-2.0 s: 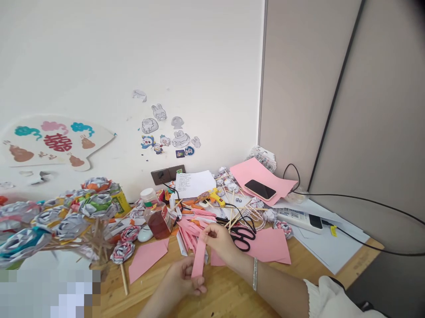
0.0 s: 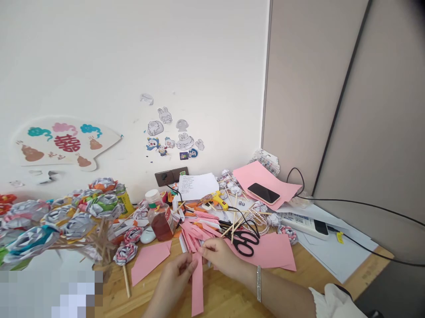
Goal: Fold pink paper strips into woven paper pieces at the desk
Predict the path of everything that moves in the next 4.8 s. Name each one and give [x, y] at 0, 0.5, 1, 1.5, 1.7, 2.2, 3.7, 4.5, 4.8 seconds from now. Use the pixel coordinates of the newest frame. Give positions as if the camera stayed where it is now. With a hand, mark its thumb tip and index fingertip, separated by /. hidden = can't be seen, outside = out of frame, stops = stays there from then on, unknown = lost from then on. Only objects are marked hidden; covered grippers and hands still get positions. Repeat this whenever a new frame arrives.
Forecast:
pink paper strip: [197, 284] [196, 276] [187, 262] [188, 263] [191, 265] [194, 272] [200, 282] stops
left hand: [201, 258]/[194, 273] [195, 253]/[190, 268] [183, 247]/[178, 259] [182, 244]/[195, 242] [188, 249]/[192, 242] [201, 258]/[199, 251] [204, 259]/[204, 265] [201, 260]/[203, 261] [200, 257]/[202, 263]
right hand: [199, 250]/[205, 261] [198, 260]/[209, 267] [196, 273]/[203, 276] [196, 280]/[201, 285] [195, 263]/[198, 270] [199, 250]/[201, 256] [196, 254]/[202, 254] stops

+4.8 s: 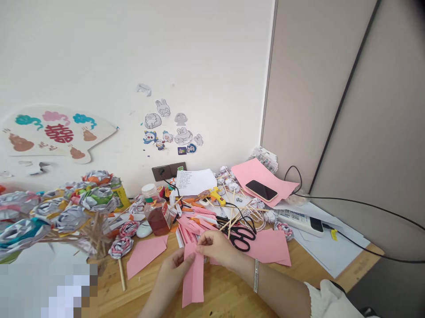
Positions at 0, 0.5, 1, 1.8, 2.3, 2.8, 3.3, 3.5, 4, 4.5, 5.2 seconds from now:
pink paper strip: [193, 276] [192, 279] [189, 274] [197, 275] [194, 279] [196, 281] [198, 283] [200, 281] [198, 284] [197, 278] [198, 267]
left hand: [196, 252]/[198, 259] [197, 254]/[196, 264] [194, 250]/[193, 258] [195, 249]/[198, 254] [199, 251]/[199, 260] [197, 252]/[198, 263] [200, 254]/[197, 268] [200, 255]/[194, 273] [200, 253]/[191, 273] [194, 250]/[193, 258] [200, 257]/[200, 267]
right hand: [196, 250]/[199, 250] [197, 247]/[201, 252] [194, 251]/[190, 244] [196, 247]/[193, 250] [196, 246]/[196, 252] [196, 248]/[195, 253] [197, 249]/[198, 257] [198, 248]/[199, 257] [196, 249]/[196, 255] [195, 254]/[198, 258] [197, 250]/[192, 239]

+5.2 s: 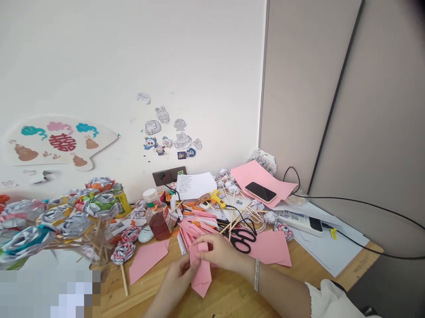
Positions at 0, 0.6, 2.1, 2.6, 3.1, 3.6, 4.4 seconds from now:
pink paper strip: [200, 269] [196, 264] [197, 274] [203, 281] [198, 280] [192, 272] [200, 275]
left hand: [202, 260]/[202, 270] [196, 258]/[196, 267] [195, 254]/[196, 267] [200, 256]/[200, 271] [198, 255]/[198, 268] [192, 250]/[189, 266] [194, 250]/[198, 257]
right hand: [198, 252]/[193, 242] [200, 239]/[198, 248] [195, 250]/[203, 253] [199, 253]/[207, 253] [198, 249]/[209, 257] [197, 251]/[210, 258] [199, 258]/[216, 256]

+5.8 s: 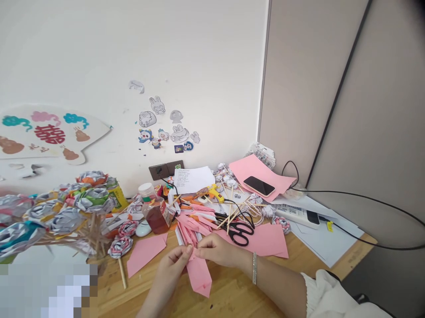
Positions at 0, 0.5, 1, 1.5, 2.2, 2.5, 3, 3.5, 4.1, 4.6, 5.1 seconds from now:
pink paper strip: [199, 272] [197, 273] [195, 278] [197, 276] [200, 276] [188, 242] [191, 241] [190, 242] [192, 245] [192, 247] [194, 255]
left hand: [194, 247]/[193, 261] [193, 246]/[193, 259] [192, 245]/[192, 261] [197, 248]/[195, 255] [195, 250]/[190, 260] [180, 238]/[175, 244] [184, 239]/[187, 244] [179, 241]/[182, 234] [183, 240]/[183, 245] [185, 241]/[185, 247] [193, 248]/[194, 251]
right hand: [195, 253]/[213, 253] [196, 255]/[213, 253] [195, 257]/[212, 256] [195, 253]/[213, 253] [196, 256]/[209, 256] [197, 238]/[199, 243] [200, 234]/[197, 232] [201, 235]/[195, 232] [201, 233]/[198, 240] [198, 239]/[197, 242] [195, 248]/[194, 249]

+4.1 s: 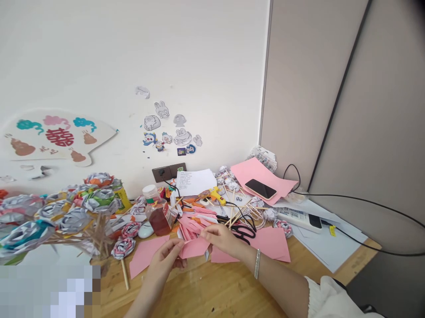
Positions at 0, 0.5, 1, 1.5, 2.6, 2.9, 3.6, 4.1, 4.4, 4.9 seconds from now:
pink paper strip: [194, 246] [194, 249] [196, 257] [197, 256] [199, 255] [199, 255] [198, 260] [195, 256] stops
left hand: [186, 242]/[186, 247] [187, 242]/[187, 249] [195, 250]/[196, 253] [195, 249]/[197, 253] [195, 251]/[190, 260] [194, 249]/[190, 259] [194, 251]/[193, 260] [193, 250]/[191, 258] [192, 251]/[190, 260] [187, 248]/[191, 240]
right hand: [203, 235]/[200, 242] [201, 241]/[200, 244] [197, 250]/[196, 251] [196, 250]/[196, 250] [200, 246]/[199, 248] [201, 247]/[200, 248] [199, 251]/[198, 253] [202, 244]/[202, 247] [201, 245]/[203, 249] [202, 246]/[204, 252]

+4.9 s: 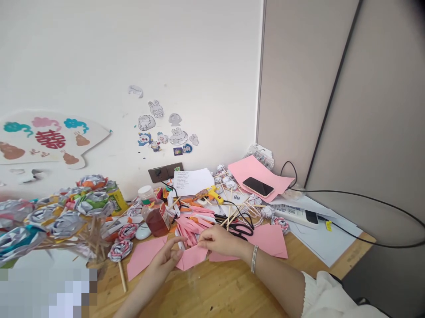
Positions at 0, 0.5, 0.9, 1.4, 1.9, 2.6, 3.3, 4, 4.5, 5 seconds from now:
pink paper strip: [192, 257] [194, 268] [180, 243] [186, 246] [189, 243] [190, 248] [192, 251] stops
left hand: [184, 248]/[189, 240] [197, 259]/[193, 271] [191, 248]/[185, 256] [184, 242]/[185, 244] [182, 244]/[185, 238] [185, 244]/[185, 248] [191, 249]/[190, 253] [192, 248]/[193, 253] [192, 249]/[192, 252] [190, 250]/[190, 256]
right hand: [199, 245]/[201, 251] [198, 247]/[199, 253] [195, 248]/[196, 252] [200, 255]/[207, 254] [199, 238]/[191, 243] [199, 241]/[190, 242] [195, 247]/[195, 253] [193, 249]/[193, 254] [193, 247]/[194, 254] [196, 248]/[193, 250]

